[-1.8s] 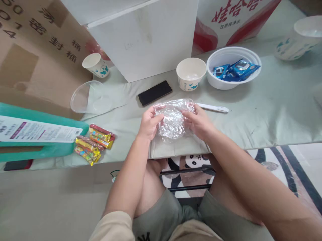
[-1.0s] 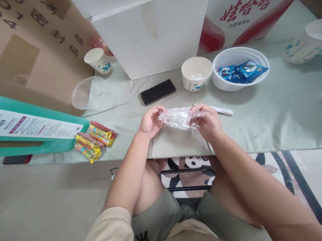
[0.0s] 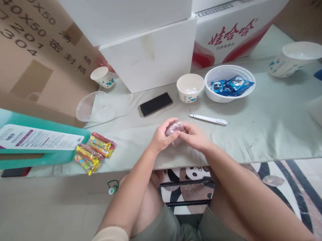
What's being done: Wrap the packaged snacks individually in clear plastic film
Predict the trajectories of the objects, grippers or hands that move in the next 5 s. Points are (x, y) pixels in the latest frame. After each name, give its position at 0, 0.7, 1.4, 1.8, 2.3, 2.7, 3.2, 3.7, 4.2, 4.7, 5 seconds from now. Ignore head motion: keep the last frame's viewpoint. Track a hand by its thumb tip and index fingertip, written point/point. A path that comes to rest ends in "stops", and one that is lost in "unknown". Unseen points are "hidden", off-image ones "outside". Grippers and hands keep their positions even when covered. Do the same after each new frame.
clear plastic film: (175, 131) (170, 111) (184, 99) (191, 93) stops
bundle of red and yellow snack sticks: (102, 145) (102, 145) (102, 145) (102, 145) (98, 147) (108, 123) (167, 118) (173, 117) (151, 114) (170, 123) (172, 126)
white utility knife: (208, 119) (208, 119) (208, 119) (208, 119) (208, 119) (208, 119) (208, 119) (196, 118) (175, 129) (210, 118) (212, 119)
clear plastic film: hidden hidden hidden hidden hidden hidden (166, 120) (173, 117) (152, 114) (170, 122) (172, 124)
left hand: (181, 132)/(179, 122) (175, 117)/(167, 115) (194, 75)/(197, 71) (161, 135)/(158, 144) unknown
right hand: (175, 134)/(172, 134) (193, 120)/(193, 111) (195, 112)/(194, 106) (182, 130)/(182, 125) (95, 152)/(92, 141) (108, 134)/(99, 116) (178, 132)/(174, 128) (196, 120)/(194, 125) (178, 131)/(181, 139) (197, 122)/(195, 117) (176, 132)/(175, 126)

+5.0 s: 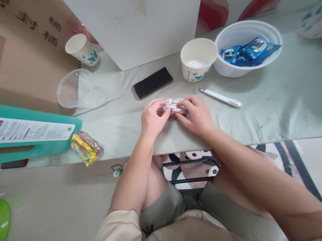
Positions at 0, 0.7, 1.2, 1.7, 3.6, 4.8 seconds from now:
bundle of red and yellow snack sticks: (172, 108) (176, 111) (178, 108) (179, 110) (176, 123) (245, 46)
clear plastic film: (172, 106) (164, 106) (178, 107) (176, 108) (179, 136) (182, 125)
left hand: (169, 109)/(169, 106) (147, 96)/(147, 100) (144, 110)/(142, 107) (153, 110)/(154, 111) (161, 118)/(161, 121) (164, 99)/(162, 102)
right hand: (177, 115)/(176, 109) (187, 109)/(185, 108) (216, 102)/(213, 98) (200, 100)/(198, 97) (180, 133)/(171, 116) (234, 69)/(244, 49)

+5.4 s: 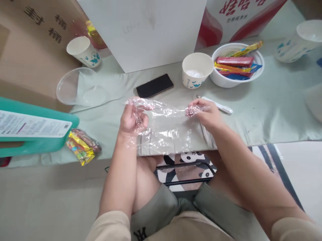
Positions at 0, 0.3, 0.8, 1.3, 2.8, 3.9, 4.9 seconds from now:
clear plastic film: (162, 126) (178, 116) (181, 117) (179, 114) (174, 122) (175, 119) (178, 119)
left hand: (131, 98)/(142, 101) (145, 93)/(148, 101) (153, 101)/(150, 102) (150, 99)/(153, 99) (148, 99)/(145, 101) (147, 98)/(146, 101) (147, 103)/(146, 104)
right hand: (187, 108)/(191, 106) (203, 98)/(205, 98) (205, 105)/(205, 107) (207, 103)/(204, 109) (199, 111)/(203, 99) (201, 104)/(204, 105) (204, 104)/(204, 99)

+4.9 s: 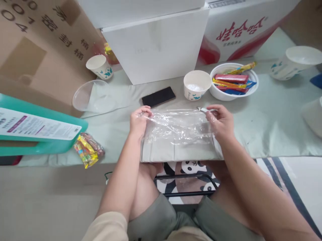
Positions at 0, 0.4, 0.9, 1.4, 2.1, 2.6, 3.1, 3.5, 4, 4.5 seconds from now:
clear plastic film: (179, 127) (182, 125) (182, 123) (181, 139) (178, 121) (177, 123) (180, 133) (177, 128) (176, 118) (176, 123)
left hand: (151, 112)/(150, 112) (150, 114)/(147, 114) (153, 115)/(149, 108) (164, 132)/(165, 119) (155, 110)/(169, 114) (175, 122)/(176, 118) (165, 120)/(167, 121) (163, 121)/(169, 119) (174, 119)/(169, 117) (168, 117)/(164, 118)
right hand: (204, 114)/(204, 110) (207, 111)/(211, 111) (218, 113)/(219, 112) (179, 130)/(174, 108) (180, 116)/(187, 115) (180, 123)/(179, 123) (191, 118)/(195, 120) (188, 115)/(193, 104) (186, 116)/(192, 104) (190, 115)/(190, 116)

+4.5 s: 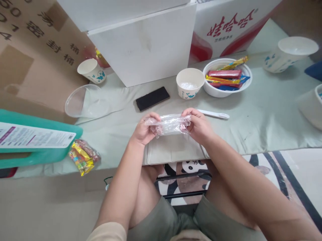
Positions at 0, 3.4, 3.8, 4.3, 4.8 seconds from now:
bundle of yellow and red snack sticks: (84, 157) (124, 131) (175, 123) (177, 117) (177, 115)
white utility knife: (213, 114) (213, 114) (213, 114) (205, 111) (193, 121)
clear plastic film: (170, 125) hidden (191, 84) stops
clear plastic film: hidden hidden (177, 130) (174, 120) (177, 116)
left hand: (161, 119)/(158, 120) (47, 189)/(42, 198) (174, 126)/(179, 126) (173, 113)/(160, 103) (180, 120)/(174, 110)
right hand: (183, 115)/(183, 116) (119, 139)/(117, 132) (187, 120)/(179, 114) (206, 119)/(205, 111) (192, 118)/(189, 120)

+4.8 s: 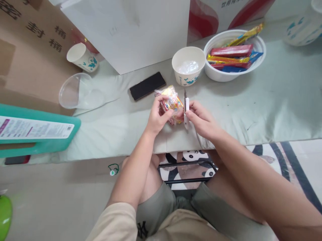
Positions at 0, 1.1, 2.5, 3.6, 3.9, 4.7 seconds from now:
bundle of yellow and red snack sticks: (171, 104) (159, 100) (171, 116) (166, 120) (168, 123) (165, 120)
white utility knife: (187, 110) (196, 99) (208, 100) (217, 102) stops
clear plastic film: (172, 106) (159, 100) (166, 116) (166, 110) (167, 119) (151, 122)
left hand: (175, 110)/(168, 99) (161, 106)/(149, 96) (135, 110)/(130, 105) (137, 104)/(139, 111) (144, 109)/(142, 115) (128, 113)/(133, 128)
right hand: (185, 108)/(183, 110) (196, 103)/(195, 105) (201, 103)/(197, 99) (169, 125)/(168, 127) (172, 138)/(168, 138) (167, 135)/(158, 106)

